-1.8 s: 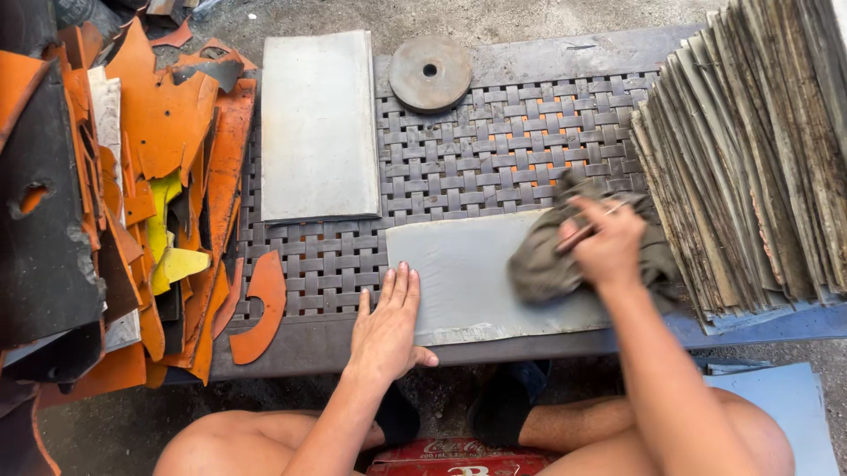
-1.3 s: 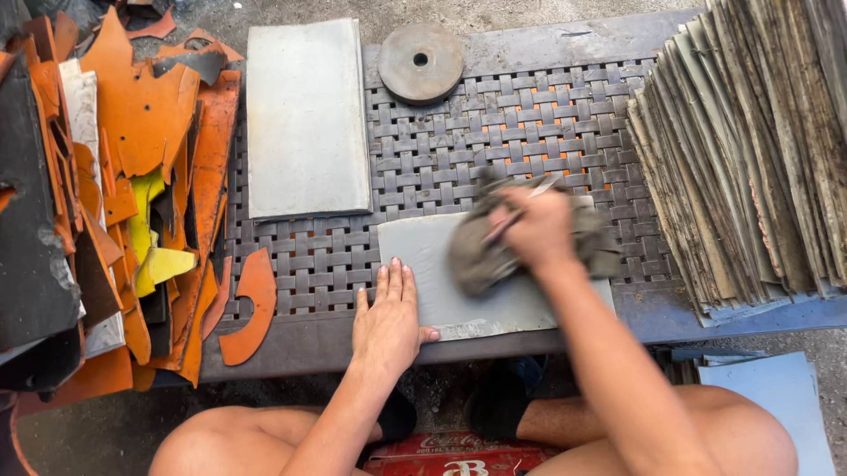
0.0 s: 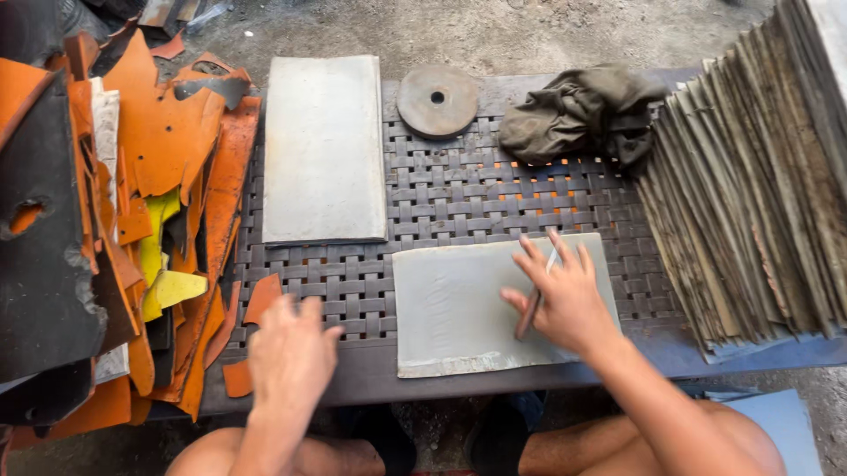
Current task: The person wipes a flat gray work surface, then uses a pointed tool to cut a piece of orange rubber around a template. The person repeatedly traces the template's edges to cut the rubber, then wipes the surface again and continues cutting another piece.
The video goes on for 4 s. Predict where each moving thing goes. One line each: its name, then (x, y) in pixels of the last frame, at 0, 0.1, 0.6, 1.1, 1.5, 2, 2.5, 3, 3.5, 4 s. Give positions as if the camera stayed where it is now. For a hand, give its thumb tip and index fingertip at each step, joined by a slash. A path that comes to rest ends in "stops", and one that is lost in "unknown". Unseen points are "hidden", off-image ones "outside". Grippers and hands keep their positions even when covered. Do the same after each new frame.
wooden-handled awl: (536, 299) (548, 314) (550, 307) (547, 304) (547, 307) (453, 333) stops
curved orange template with notch: (261, 307) (261, 315) (270, 331) (427, 299) (440, 315) (413, 303) stops
left hand: (337, 333)/(312, 310) (300, 349)/(265, 334) (306, 352)/(266, 324) (459, 326)/(449, 302) (416, 338)/(410, 291) (413, 348)/(398, 282) (415, 349)/(400, 283) (415, 349)/(399, 284) (407, 331)/(399, 284) (404, 334)/(399, 285)
right hand: (506, 295)/(519, 254) (515, 308)/(529, 270) (523, 296)/(538, 266) (525, 294)/(539, 265) (519, 299)/(534, 270) (421, 369)/(427, 293) stops

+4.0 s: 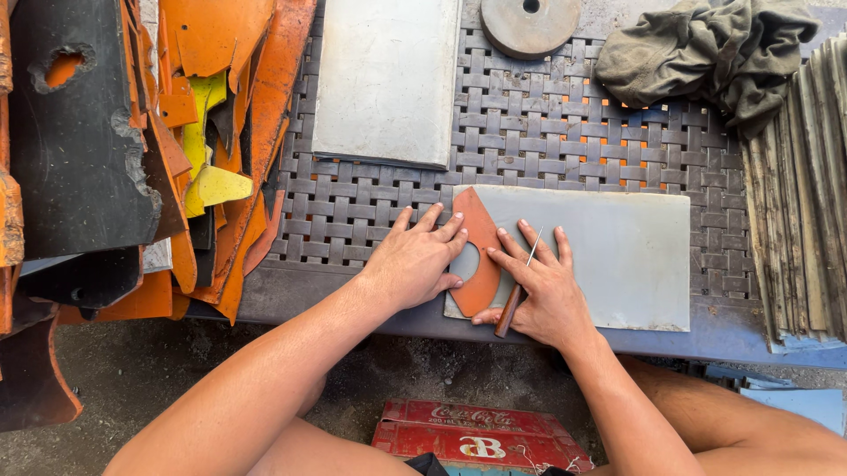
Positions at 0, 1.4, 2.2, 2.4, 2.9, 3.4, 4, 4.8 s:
wooden-handled awl: (516, 291) (532, 195) (546, 354) (527, 357) (549, 329) (485, 375) (468, 366) (553, 271)
curved orange template with notch: (484, 253) (486, 241) (486, 237) (486, 235) (487, 234) (484, 239) (481, 233) (477, 250)
left hand: (459, 286)/(460, 233) (466, 277)/(466, 255) (469, 276)/(468, 258) (469, 275)/(468, 255) (467, 277)/(465, 261) (469, 264)/(470, 263) (466, 274)/(470, 262) (480, 289)/(491, 237)
right hand: (474, 327)/(490, 250) (500, 178)/(496, 194) (513, 323)/(501, 328) (496, 329)/(487, 331) (512, 303)/(512, 319) (465, 345)/(463, 326) (445, 339)/(453, 328) (505, 250)/(511, 238)

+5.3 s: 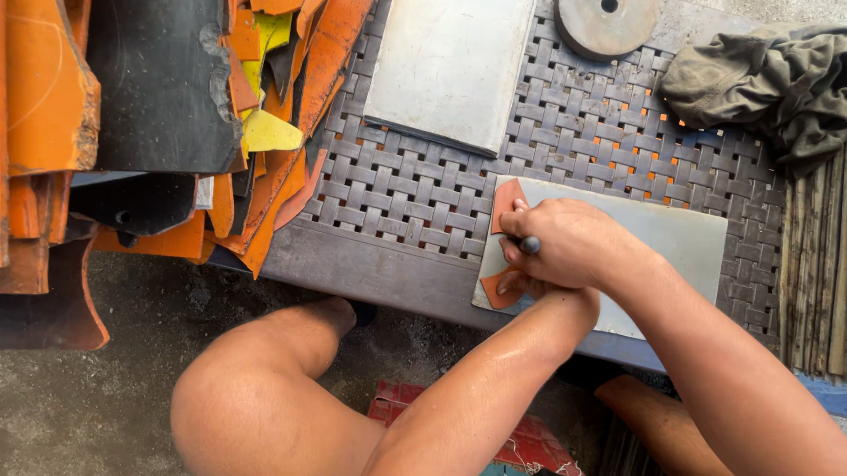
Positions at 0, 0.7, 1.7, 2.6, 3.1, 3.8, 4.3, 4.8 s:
wooden-handled awl: (521, 242) (526, 230) (534, 230) (502, 233) (525, 210) (530, 195) (515, 167) (506, 163)
curved orange template with notch: (510, 231) (509, 219) (514, 243) (509, 253) (515, 247) stops
left hand: (549, 274)/(546, 231) (540, 266)/(546, 235) (503, 275)/(527, 232) (513, 264)/(531, 223) (489, 269)/(514, 221) (499, 270)/(522, 224) (481, 266)/(503, 223) (481, 269)/(502, 224)
right hand: (516, 252)/(524, 244) (502, 242)/(512, 240) (517, 233)/(517, 216) (483, 237)/(488, 237) (507, 211)/(507, 211) (498, 194)/(519, 197) (494, 175)/(520, 183) (486, 172)/(516, 181)

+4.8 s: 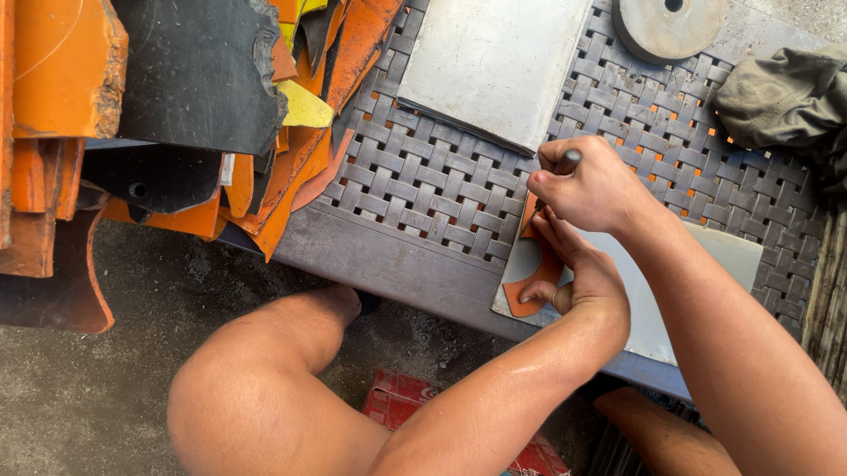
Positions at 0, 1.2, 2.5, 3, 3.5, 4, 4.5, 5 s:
wooden-handled awl: (559, 172) (757, 284) (657, 298) (651, 295) (651, 295) (650, 294) (653, 290) (738, 198)
curved orange template with notch: (547, 260) (560, 273) (615, 272) (614, 267) (614, 267) (614, 266) (616, 266) (606, 262)
left hand: (513, 282)/(537, 235) (573, 375)/(560, 283) (585, 319)/(596, 242) (589, 312)/(602, 236) (587, 312)/(601, 235) (585, 312)/(600, 236) (584, 308)/(599, 230) (581, 274)/(583, 239)
right hand: (535, 179)/(567, 193) (747, 262)/(734, 256) (578, 343)/(623, 275) (579, 334)/(615, 278) (577, 335)/(615, 278) (574, 338)/(611, 279) (578, 335)/(615, 277) (745, 168)/(697, 189)

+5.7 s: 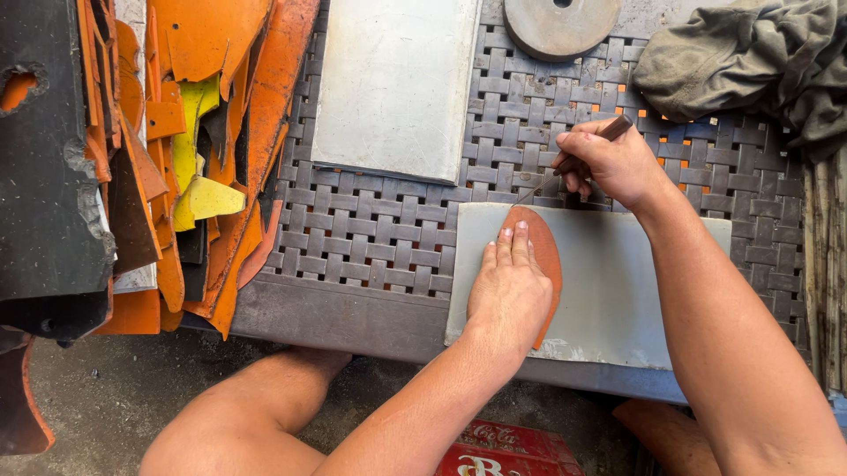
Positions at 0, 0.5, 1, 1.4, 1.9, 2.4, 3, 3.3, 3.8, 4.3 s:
wooden-handled awl: (584, 152) (631, 237) (588, 421) (535, 444) (516, 386) (507, 392) (541, 426) outside (551, 273) (530, 303)
curved orange template with notch: (545, 266) (543, 268) (554, 270) (541, 292) (531, 249) (529, 241) (530, 229) (524, 230) (528, 275) (523, 250)
left hand: (513, 293)/(522, 243) (515, 286)/(520, 240) (521, 287)/(528, 245) (548, 263)/(559, 263) (525, 265)/(541, 262) (529, 269)/(545, 264) (526, 292)/(549, 263) (533, 281)/(546, 253) (528, 286)/(548, 243) (518, 291)/(541, 248)
right hand: (561, 136)/(560, 165) (610, 211)/(601, 237) (576, 383)/(590, 420) (520, 405)/(526, 395) (502, 363)/(514, 358) (496, 365)/(506, 350) (531, 394)/(534, 412) (748, 432)/(748, 450) (521, 274)/(520, 256) (533, 303)/(528, 288)

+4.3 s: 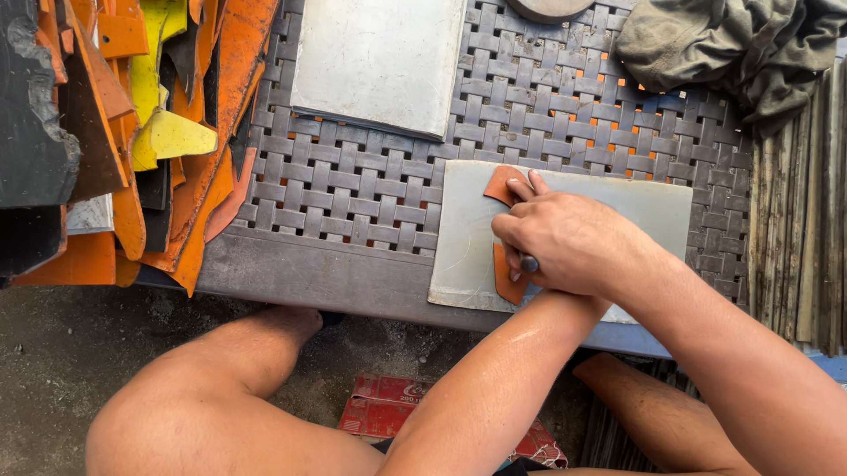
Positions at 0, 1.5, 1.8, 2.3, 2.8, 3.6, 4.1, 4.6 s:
wooden-handled awl: (524, 259) (503, 145) (516, 116) (519, 79) (723, 245) (720, 264) (613, 262) (618, 261)
curved orange template with notch: (508, 218) (522, 239) (522, 235) (518, 233) (497, 244) (508, 254) (573, 236) (574, 238)
left hand: (504, 258)/(525, 217) (499, 269)/(512, 213) (497, 264)/(509, 206) (494, 257)/(506, 204) (504, 302)/(491, 252) (481, 272)/(463, 230) (560, 282)/(557, 209) (548, 279)/(538, 204)
right hand: (527, 260)/(523, 245) (477, 154)/(504, 157) (494, 126)/(509, 144) (509, 91)/(528, 101) (704, 229)/(711, 228) (690, 242)/(686, 233) (549, 323)/(575, 246) (551, 320)/(577, 259)

